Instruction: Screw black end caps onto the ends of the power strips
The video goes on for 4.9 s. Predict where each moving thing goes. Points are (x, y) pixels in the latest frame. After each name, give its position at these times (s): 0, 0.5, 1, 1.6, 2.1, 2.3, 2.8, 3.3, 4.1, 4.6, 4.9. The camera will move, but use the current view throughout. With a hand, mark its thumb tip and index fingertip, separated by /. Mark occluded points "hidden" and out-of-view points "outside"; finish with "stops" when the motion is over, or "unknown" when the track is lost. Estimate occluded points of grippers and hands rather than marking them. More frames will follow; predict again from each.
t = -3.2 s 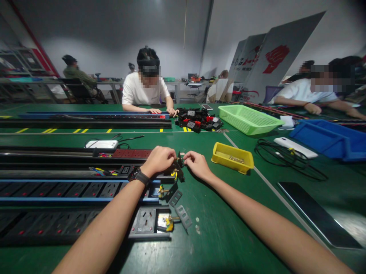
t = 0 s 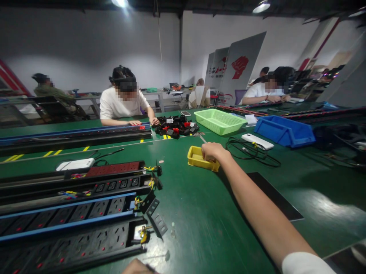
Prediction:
black end cap: (159, 224) (159, 224) (159, 224) (159, 224) (158, 228) (155, 229) (149, 235) stops
right hand: (207, 160)/(205, 157) (206, 162)/(204, 160) (206, 161)/(205, 160) (206, 158)/(204, 157) (187, 171)/(185, 171) (175, 196)/(175, 195) (156, 227)/(156, 224) (153, 235)/(153, 228) (153, 227)/(153, 230) (157, 222)/(156, 227) (158, 221)/(153, 224)

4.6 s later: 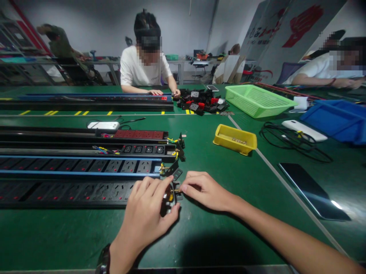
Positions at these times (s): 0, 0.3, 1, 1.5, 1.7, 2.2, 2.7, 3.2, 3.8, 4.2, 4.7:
right hand: (182, 186)/(179, 191) (182, 186)/(176, 187) (183, 181)/(178, 192) (185, 181)/(177, 191) (185, 181)/(176, 191) (183, 182)/(176, 189) (180, 195)/(176, 191) (180, 200)/(177, 194) (178, 195)/(178, 192) (178, 196)/(177, 191) (177, 192)/(176, 191)

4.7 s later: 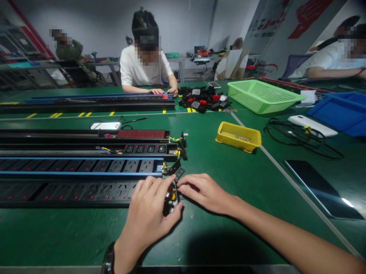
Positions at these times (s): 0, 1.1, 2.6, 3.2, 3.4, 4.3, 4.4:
right hand: (180, 191)/(179, 190) (185, 197)/(179, 190) (185, 191)/(178, 188) (182, 194)/(178, 190) (180, 193)/(178, 191) stops

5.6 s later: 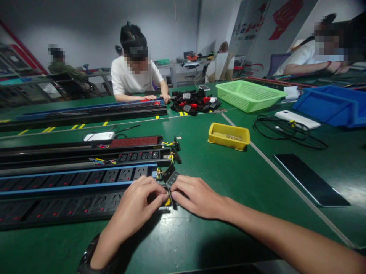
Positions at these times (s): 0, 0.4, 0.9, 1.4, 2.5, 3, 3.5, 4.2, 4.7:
right hand: (174, 196)/(173, 196) (174, 195)/(173, 195) (174, 195)/(173, 196) (174, 195)/(174, 197) (172, 195)/(173, 196) (172, 195)/(173, 196) (172, 196)/(173, 196) (172, 196)/(174, 196) (170, 194)/(177, 204)

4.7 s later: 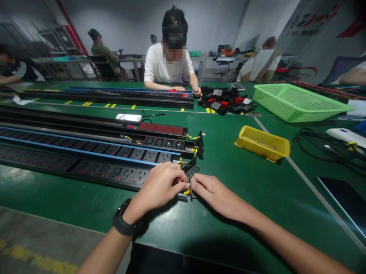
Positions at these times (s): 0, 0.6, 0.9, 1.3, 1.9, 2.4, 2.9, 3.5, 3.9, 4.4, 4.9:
right hand: (191, 182)/(195, 193) (193, 186)/(195, 190) (193, 186)/(195, 189) (193, 186)/(195, 191) (192, 185)/(194, 191) (192, 182)/(195, 191) (193, 186)/(192, 187) (202, 191)/(193, 190) (203, 193)/(194, 191) (198, 188)/(191, 180) (195, 187)/(192, 183)

